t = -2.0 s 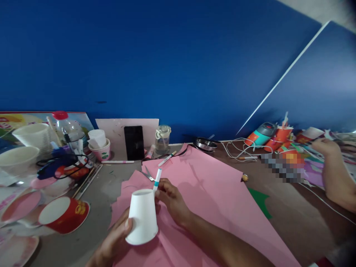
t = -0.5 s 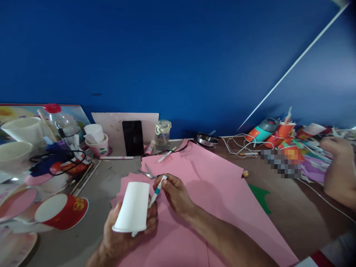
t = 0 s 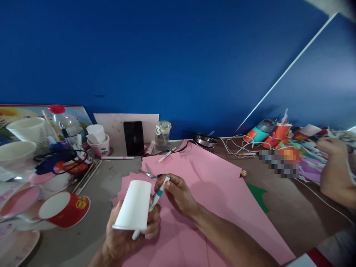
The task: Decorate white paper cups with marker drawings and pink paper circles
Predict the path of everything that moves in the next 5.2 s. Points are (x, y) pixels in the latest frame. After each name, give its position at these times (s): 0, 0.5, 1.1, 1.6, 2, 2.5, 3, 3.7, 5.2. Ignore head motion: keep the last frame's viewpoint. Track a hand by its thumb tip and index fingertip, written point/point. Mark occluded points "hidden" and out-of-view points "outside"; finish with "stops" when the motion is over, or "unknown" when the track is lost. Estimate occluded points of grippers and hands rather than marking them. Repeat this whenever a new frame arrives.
white paper cup: (134, 206) (135, 205) (133, 210) (135, 203) (139, 209) (153, 202) (149, 203) stops
white marker with teal band: (152, 207) (151, 205) (150, 205) (149, 198) (153, 198) (191, 175) (171, 208) (176, 200) (173, 203)
white marker cap: (165, 182) (166, 181) (178, 161) (172, 183) (170, 188) (167, 195) hidden hidden hidden
left hand: (126, 197)/(151, 206) (127, 196)/(151, 205) (120, 209)/(151, 203) (121, 202)/(145, 194) (125, 207)/(143, 197) (148, 204)/(155, 188) (151, 203)/(154, 185) (151, 203)/(154, 187) (153, 206)/(158, 192)
right hand: (165, 181)/(159, 187) (161, 181)/(158, 186) (176, 162)/(176, 169) (171, 186)/(172, 183) (160, 204)/(146, 204) (193, 164)/(177, 168) (159, 204)/(157, 193) (164, 197)/(159, 196) (161, 200)/(155, 198)

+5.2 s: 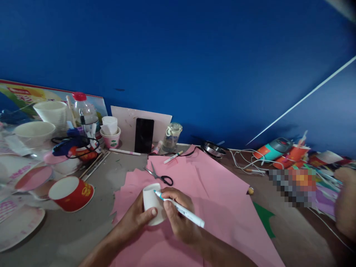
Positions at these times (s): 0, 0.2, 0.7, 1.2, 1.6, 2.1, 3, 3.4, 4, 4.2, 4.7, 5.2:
white marker with teal band: (179, 208) (179, 208) (179, 209) (181, 206) (182, 204) (183, 200) (186, 199) (182, 209) (184, 204) (186, 201) (182, 207) (186, 199)
right hand: (167, 202)/(161, 199) (167, 202)/(161, 199) (166, 202)/(161, 201) (168, 200)/(163, 198) (169, 198)/(164, 198) (171, 193)/(167, 195) (173, 193)/(169, 197) (169, 204)/(163, 204) (172, 196)/(167, 199) (173, 194)/(168, 197) (169, 201)/(164, 202) (173, 192)/(169, 194)

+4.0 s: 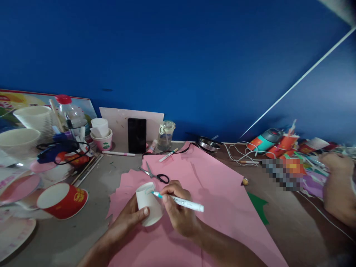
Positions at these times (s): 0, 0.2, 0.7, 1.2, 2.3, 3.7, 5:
white marker with teal band: (177, 201) (180, 198) (176, 204) (179, 196) (180, 183) (169, 201) (171, 211)
right hand: (165, 195)/(160, 198) (167, 192)/(162, 196) (162, 200)/(157, 201) (167, 190)/(163, 193) (174, 178)/(168, 168) (161, 200)/(161, 182) (163, 210)/(155, 201)

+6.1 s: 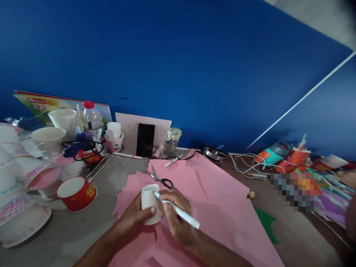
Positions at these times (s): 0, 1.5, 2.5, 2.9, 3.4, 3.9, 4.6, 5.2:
white marker with teal band: (176, 209) (180, 204) (180, 203) (177, 213) (177, 211) (181, 206) stops
right hand: (166, 203)/(160, 201) (171, 198)/(165, 197) (171, 196)/(165, 197) (166, 208)/(161, 205) (168, 206)/(161, 205) (171, 198)/(166, 200) stops

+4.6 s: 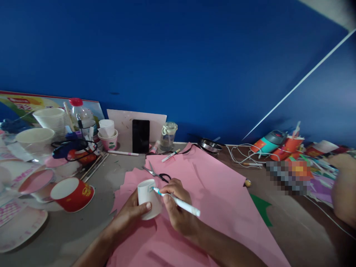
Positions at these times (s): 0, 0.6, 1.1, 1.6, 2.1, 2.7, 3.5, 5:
white paper cup: (149, 199) (149, 199) (147, 197) (147, 196) (147, 194) (149, 193) (145, 192) (149, 188)
white marker with teal band: (176, 200) (178, 200) (182, 189) (166, 202) (163, 214) (180, 193) (164, 217) (166, 213)
left hand: (153, 202)/(158, 188) (153, 202)/(158, 187) (149, 198)/(156, 185) (151, 200)/(156, 183) (151, 200)/(157, 185) (150, 199)/(155, 182) (141, 199)/(149, 189) (153, 193)/(153, 183)
right hand: (167, 194)/(160, 196) (167, 193)/(161, 195) (177, 187)/(172, 174) (159, 204)/(158, 187) (157, 214)/(153, 198) (172, 192)/(172, 178) (156, 218)/(153, 203) (159, 213)/(153, 197)

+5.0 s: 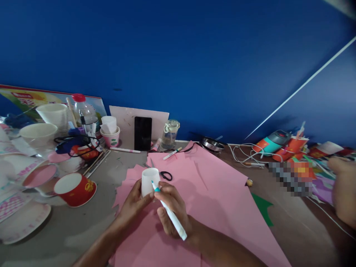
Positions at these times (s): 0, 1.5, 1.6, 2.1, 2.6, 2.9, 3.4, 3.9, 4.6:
white paper cup: (151, 185) (152, 191) (157, 196) (161, 203) (148, 197) (150, 193) (149, 186) (148, 190) (150, 191)
white marker with teal band: (168, 210) (189, 185) (187, 181) (183, 178) (181, 191) (179, 189) (174, 196) (174, 208) (175, 207)
left hand: (155, 190)/(154, 180) (152, 196)/(145, 180) (150, 201)/(151, 185) (149, 203)/(153, 184) (153, 195)/(148, 176) (159, 199)/(151, 177) (151, 195)/(154, 181) (152, 195)/(158, 187) (154, 197)/(158, 185)
right hand: (161, 210)/(155, 194) (184, 182)/(179, 171) (181, 176)/(178, 168) (177, 175)/(174, 172) (172, 191)/(169, 179) (170, 187)/(169, 176) (165, 196)/(164, 181) (167, 212)/(162, 192) (166, 206)/(159, 191)

